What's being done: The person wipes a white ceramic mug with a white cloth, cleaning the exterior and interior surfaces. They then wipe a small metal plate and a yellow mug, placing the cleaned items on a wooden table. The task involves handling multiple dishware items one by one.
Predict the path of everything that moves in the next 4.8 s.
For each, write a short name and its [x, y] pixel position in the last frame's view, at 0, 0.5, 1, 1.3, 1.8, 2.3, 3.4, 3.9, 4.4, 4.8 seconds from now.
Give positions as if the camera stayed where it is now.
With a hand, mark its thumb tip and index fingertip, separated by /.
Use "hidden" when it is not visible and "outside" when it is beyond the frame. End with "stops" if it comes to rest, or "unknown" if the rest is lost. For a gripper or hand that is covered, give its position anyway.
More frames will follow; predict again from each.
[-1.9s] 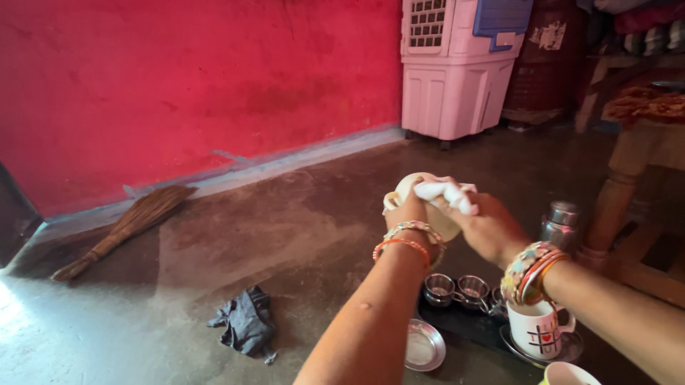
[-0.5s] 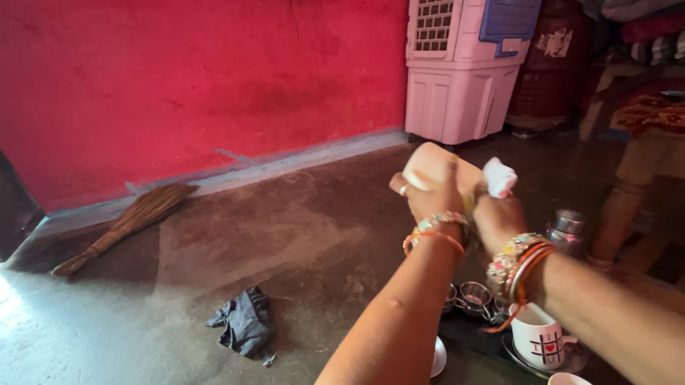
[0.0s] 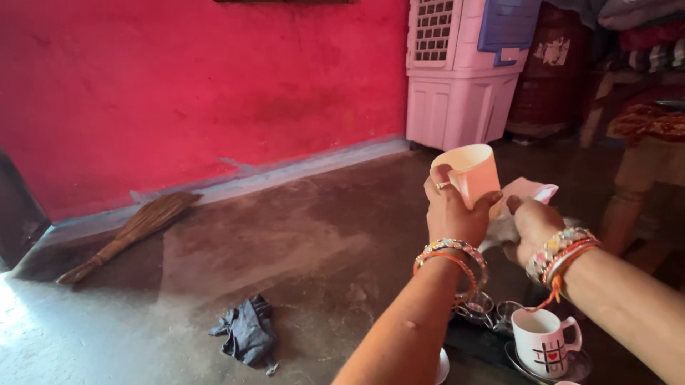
cream ceramic mug: [471, 180] [478, 193] [460, 182] [481, 199] [512, 188] [495, 238] [448, 222] [442, 226] [472, 219] [477, 239]
white cloth: [521, 201] [506, 175] [480, 185] [524, 161] [558, 163] [526, 180] [457, 190] [461, 204] [520, 188] [513, 190]
left hand: [495, 192]/[443, 165] [491, 222]/[460, 184] [481, 193]/[446, 182] [482, 206]/[458, 182] [483, 204]/[483, 183] [450, 198]/[459, 209] [437, 185]/[456, 190] [438, 196]/[429, 219] [460, 186]/[472, 198] [485, 201]/[454, 217]
right hand: [511, 199]/[507, 200] [511, 182]/[518, 161] [469, 192]/[472, 160] [513, 165]/[500, 166] [537, 172]/[514, 180] [506, 183]/[499, 186] [451, 197]/[447, 180] [463, 213]/[464, 214] [509, 193]/[512, 208] [507, 189]/[506, 199]

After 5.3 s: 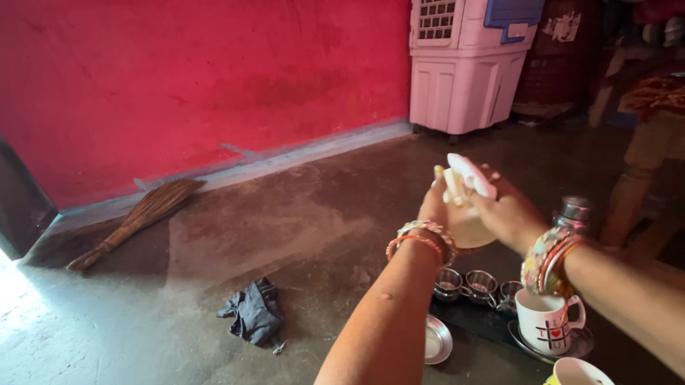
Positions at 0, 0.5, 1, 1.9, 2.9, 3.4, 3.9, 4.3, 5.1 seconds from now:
cream ceramic mug: [466, 212] [467, 209] [448, 210] [474, 199] [469, 206] [463, 192] [445, 189] [467, 220] [457, 198]
white cloth: [471, 176] [472, 166] [465, 172] [513, 151] [513, 160] [485, 161] [470, 174] [486, 180] [473, 168]
left hand: [435, 168]/[470, 184] [438, 166]/[455, 193] [426, 172]/[444, 195] [445, 166]/[483, 175] [449, 178]/[465, 191] [446, 170]/[462, 180] [434, 171]/[450, 176] [468, 187]/[489, 208] [451, 162]/[481, 166]
right hand: [468, 187]/[467, 177] [470, 178]/[467, 172] [463, 184]/[457, 181] [499, 159]/[490, 171] [517, 162]/[518, 148] [475, 172]/[473, 173] [469, 184]/[467, 182] [481, 184]/[480, 188] [468, 177]/[468, 172]

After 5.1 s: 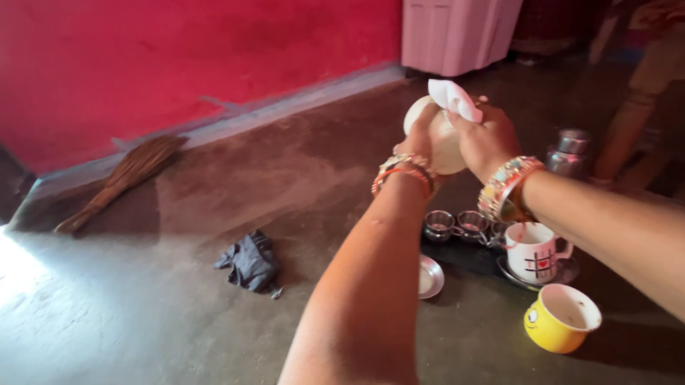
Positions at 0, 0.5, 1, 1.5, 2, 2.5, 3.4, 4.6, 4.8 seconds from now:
cream ceramic mug: [440, 137] [437, 149] [434, 137] [443, 140] [443, 137] [454, 132] [470, 147] [469, 126] [466, 113]
white cloth: [455, 101] [463, 116] [443, 92] [454, 98] [460, 97] [475, 93] [506, 81] [508, 102] [498, 107]
left hand: [432, 97]/[464, 100] [416, 128]/[430, 149] [426, 101]/[438, 118] [441, 105]/[421, 140] [434, 103]/[419, 138] [449, 99]/[422, 137] [482, 171]/[453, 119] [451, 155]/[455, 94] [478, 153]/[443, 94]
right hand: [450, 111]/[450, 106] [458, 124]/[453, 125] [440, 98]/[437, 89] [461, 97]/[453, 112] [460, 106]/[457, 103] [471, 102]/[470, 106] [499, 97]/[502, 93] [489, 90]/[481, 113] [479, 111]/[480, 123]

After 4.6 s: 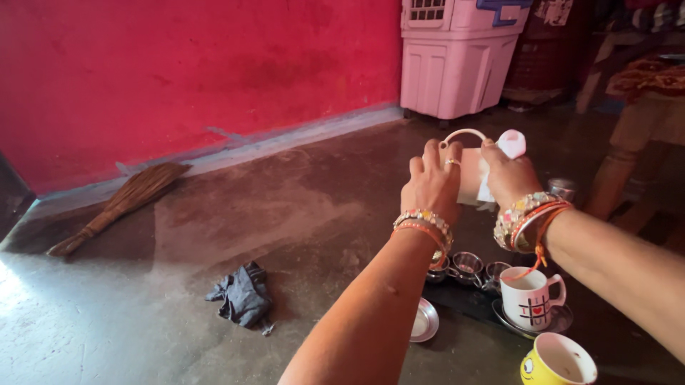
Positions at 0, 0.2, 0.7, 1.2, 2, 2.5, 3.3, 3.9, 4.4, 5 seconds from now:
cream ceramic mug: [469, 174] [466, 162] [475, 176] [461, 180] [451, 188] [449, 202] [461, 171] [440, 172] [442, 183] [421, 191]
white cloth: [505, 153] [496, 158] [522, 156] [499, 167] [452, 203] [468, 187] [470, 200] [470, 186] [471, 184] [450, 197]
left hand: [451, 200]/[456, 144] [477, 200]/[444, 142] [472, 203]/[467, 148] [465, 161]/[448, 152] [449, 157]/[442, 177] [456, 166]/[438, 183] [464, 149]/[430, 163] [443, 150]/[421, 181] [444, 159]/[441, 183] [423, 174]/[394, 187]
right hand: [488, 141]/[480, 161] [478, 160]/[479, 170] [496, 146]/[488, 156] [476, 164]/[470, 175] [446, 222]/[439, 217] [456, 195]/[446, 194] [465, 182]/[457, 178] [459, 169]/[449, 170] [449, 182]/[444, 182] [437, 185]/[425, 186]

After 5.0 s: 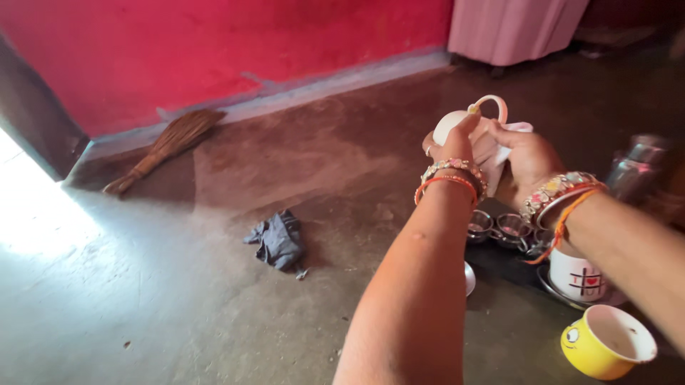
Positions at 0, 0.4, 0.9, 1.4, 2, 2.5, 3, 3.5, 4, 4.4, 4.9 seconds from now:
cream ceramic mug: [471, 137] [468, 195] [452, 226] [456, 214] [459, 207] [450, 220] [473, 212] [462, 217] [460, 212] [461, 219] [505, 159]
white cloth: [506, 144] [482, 221] hidden hidden [477, 234] [476, 238] [475, 242] [474, 247] [475, 239] [481, 230] [573, 204]
left hand: [477, 116]/[439, 133] [471, 186]/[447, 195] [455, 214]/[423, 226] [454, 197]/[419, 215] [449, 198]/[425, 207] [454, 211]/[435, 217] [471, 203]/[419, 213] [428, 194]/[451, 205] [441, 182]/[447, 213] [440, 181]/[444, 205] [490, 144]/[491, 166]
right hand: [492, 130]/[476, 131] [475, 207]/[469, 190] [440, 225]/[436, 217] [438, 210]/[433, 205] [467, 200]/[464, 205] [442, 210]/[435, 216] [460, 206]/[445, 211] [469, 207]/[451, 205] [468, 227]/[461, 219] [473, 233]/[468, 223] [540, 170]/[533, 163]

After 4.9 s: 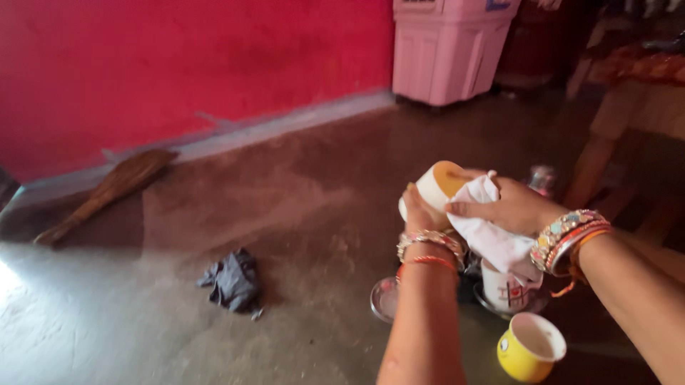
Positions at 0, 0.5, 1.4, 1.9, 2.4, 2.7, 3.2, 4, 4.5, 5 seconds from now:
cream ceramic mug: [436, 189] [578, 137] outside outside outside outside hidden hidden hidden hidden
white cloth: [487, 227] [665, 139] outside outside outside outside [523, 161] [420, 261] [417, 289] [388, 213]
small metal plate: [383, 290] [383, 290] [383, 290] [383, 290] [383, 290] [383, 290] [383, 290] [383, 290] [381, 275] [371, 220]
left hand: [421, 177]/[426, 195] [597, 140]/[555, 127] outside outside outside outside [525, 119]/[524, 107] [395, 264]/[383, 259] [372, 281]/[366, 285] [373, 221]/[372, 221]
right hand: [459, 200]/[455, 193] [623, 112]/[615, 113] outside outside outside outside [522, 128]/[523, 121] [410, 239]/[417, 226] [406, 267]/[412, 253] [393, 222]/[393, 210]

